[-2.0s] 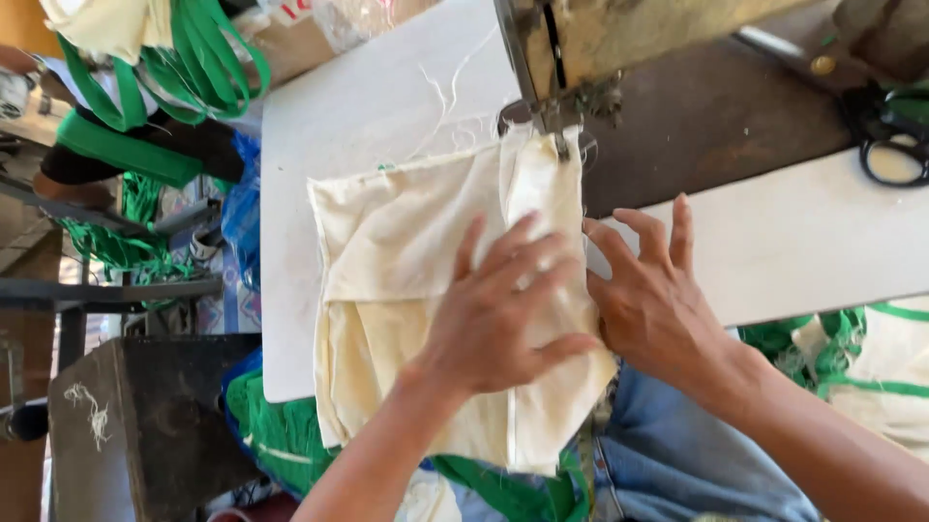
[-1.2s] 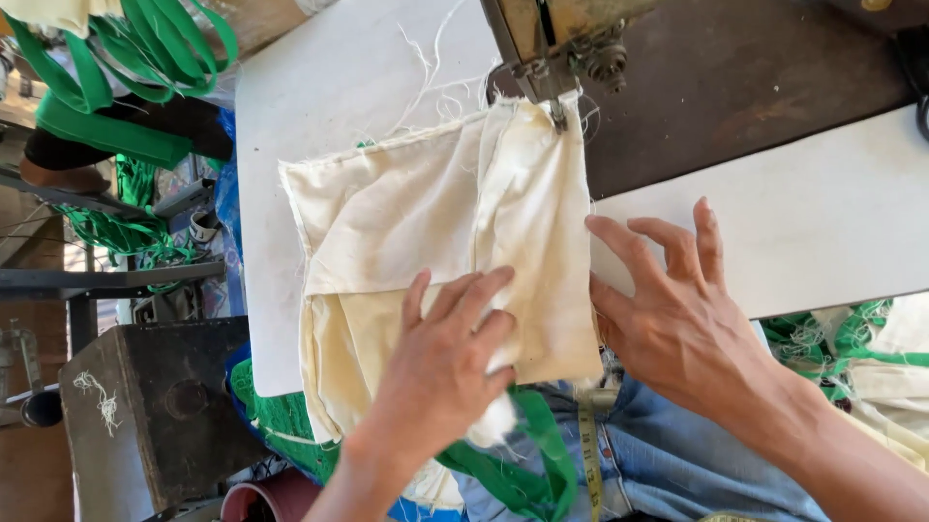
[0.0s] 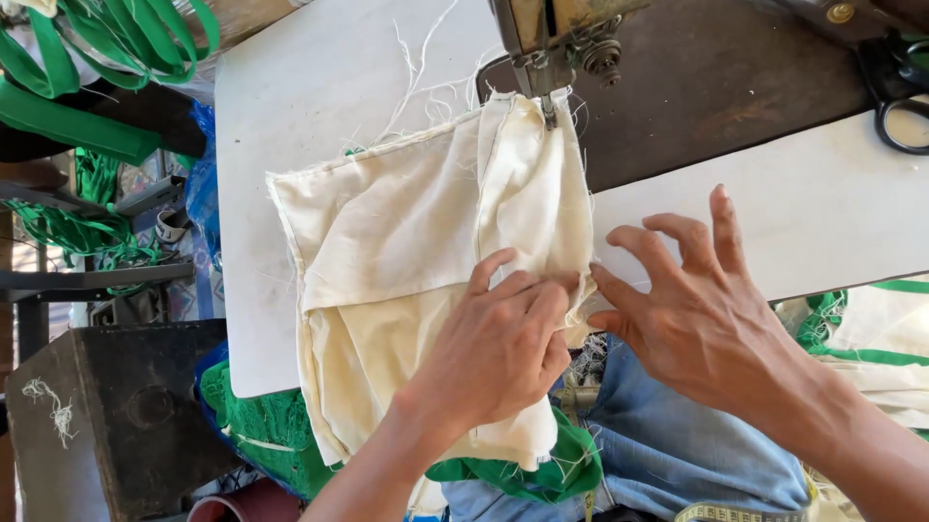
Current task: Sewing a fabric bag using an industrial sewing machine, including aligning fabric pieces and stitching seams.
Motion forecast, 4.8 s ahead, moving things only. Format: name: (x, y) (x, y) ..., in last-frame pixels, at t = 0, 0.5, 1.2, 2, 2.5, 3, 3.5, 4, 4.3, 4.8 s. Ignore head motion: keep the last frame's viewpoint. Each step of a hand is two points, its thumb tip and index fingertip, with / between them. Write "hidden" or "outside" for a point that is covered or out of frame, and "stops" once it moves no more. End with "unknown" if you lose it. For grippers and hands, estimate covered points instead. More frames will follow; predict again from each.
cream fabric bag with green handles: (436, 290) (443, 282) (443, 283) (446, 281) (436, 273) (427, 208) (419, 193) stops
left hand: (549, 328)/(555, 316) (531, 306)/(534, 304) (510, 359)/(512, 289) (552, 283)/(545, 288) (544, 249)/(563, 220) (525, 163)/(547, 136) (461, 257)/(464, 170) (528, 243)/(536, 229) (501, 224)/(518, 195) (548, 251)/(507, 252)
right hand: (595, 318)/(600, 280) (602, 325)/(592, 271) (598, 335)/(597, 283) (599, 346)/(601, 286) (600, 343)/(598, 281) (585, 233)/(575, 180) (597, 250)/(565, 167) (575, 262)/(569, 169) (574, 254)/(562, 157) (581, 254)/(565, 176)

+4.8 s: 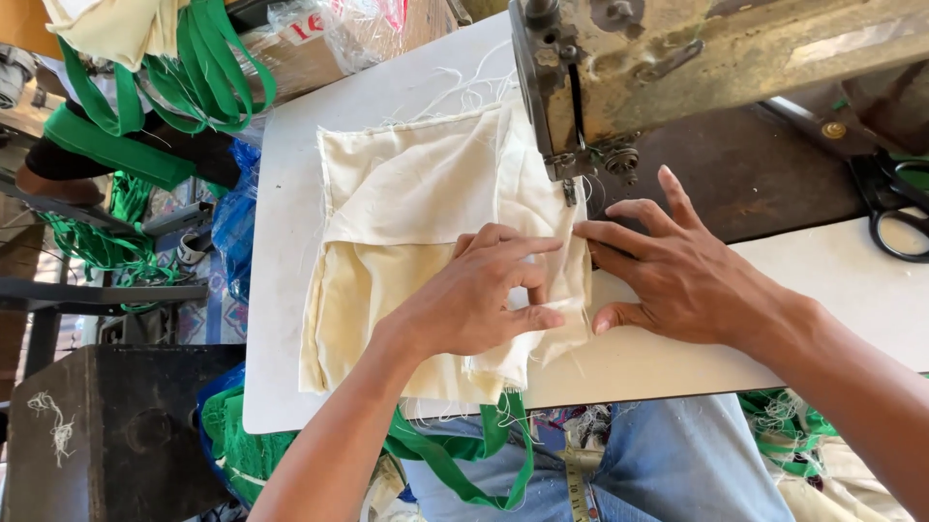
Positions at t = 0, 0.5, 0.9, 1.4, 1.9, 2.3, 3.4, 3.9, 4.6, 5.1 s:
cream fabric bag with green handles: (447, 254) (448, 242) (447, 230) (448, 228) (443, 242) (441, 243) (448, 238) (455, 239) (448, 239) (448, 234)
left hand: (563, 319)/(524, 316) (564, 305)/(569, 232) (556, 297)/(567, 224) (569, 325)/(564, 235) (563, 345)/(546, 314) (533, 312)/(520, 309) (557, 372)/(562, 365) (578, 362)/(569, 358) (560, 337)/(556, 336) (532, 325)/(545, 344)
right hand: (593, 324)/(581, 248) (597, 341)/(589, 259) (595, 342)/(585, 254) (606, 335)/(597, 263) (586, 295)/(577, 266) (582, 308)/(560, 292) (615, 409)/(616, 353) (612, 419)/(605, 385) (567, 330)/(571, 329) (710, 351)/(680, 328)

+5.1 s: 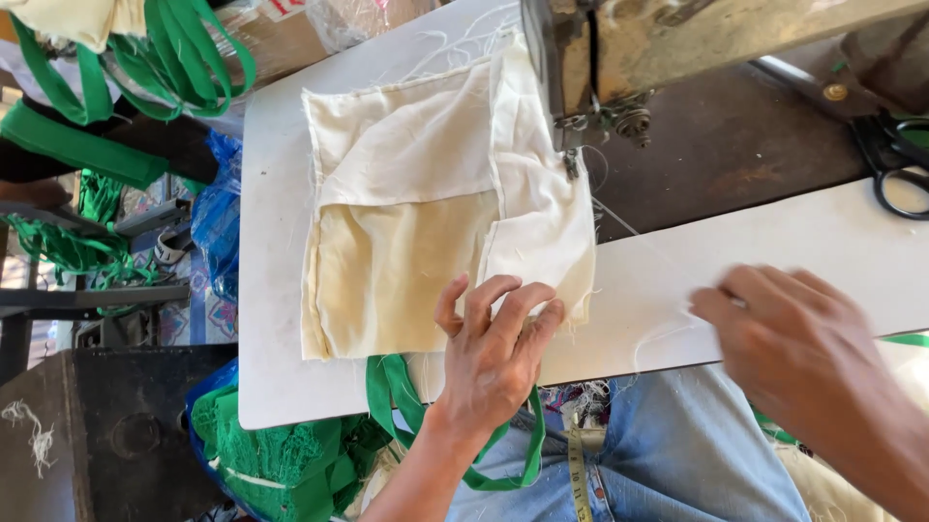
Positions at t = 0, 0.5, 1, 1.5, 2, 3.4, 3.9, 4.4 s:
cream fabric bag with green handles: (447, 206) (446, 210) (453, 206) (457, 208) (446, 218) (424, 154) (432, 155) (434, 149)
left hand: (537, 296)/(551, 314) (567, 317)/(569, 310) (541, 293)/(552, 286) (565, 318)/(570, 304) (576, 303)/(586, 252) (559, 218)/(564, 201) (570, 221)/(561, 216) (572, 221)/(565, 228)
right hand: (713, 315)/(683, 293) (587, 311)/(576, 302) (599, 311)/(585, 311) (602, 317)/(597, 320) (599, 319)/(587, 317) (594, 217)/(578, 228) (602, 233)/(594, 244) (622, 267)/(596, 235)

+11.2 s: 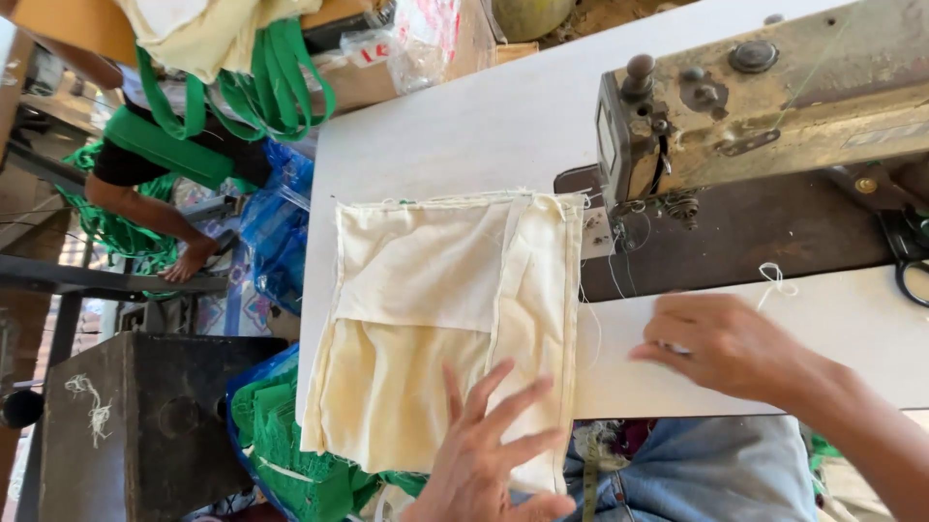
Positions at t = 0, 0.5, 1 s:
cream fabric bag with green handles: (447, 334) (448, 352) (419, 326)
left hand: (569, 490)/(561, 443) (539, 309)/(509, 246) (511, 273)/(480, 217)

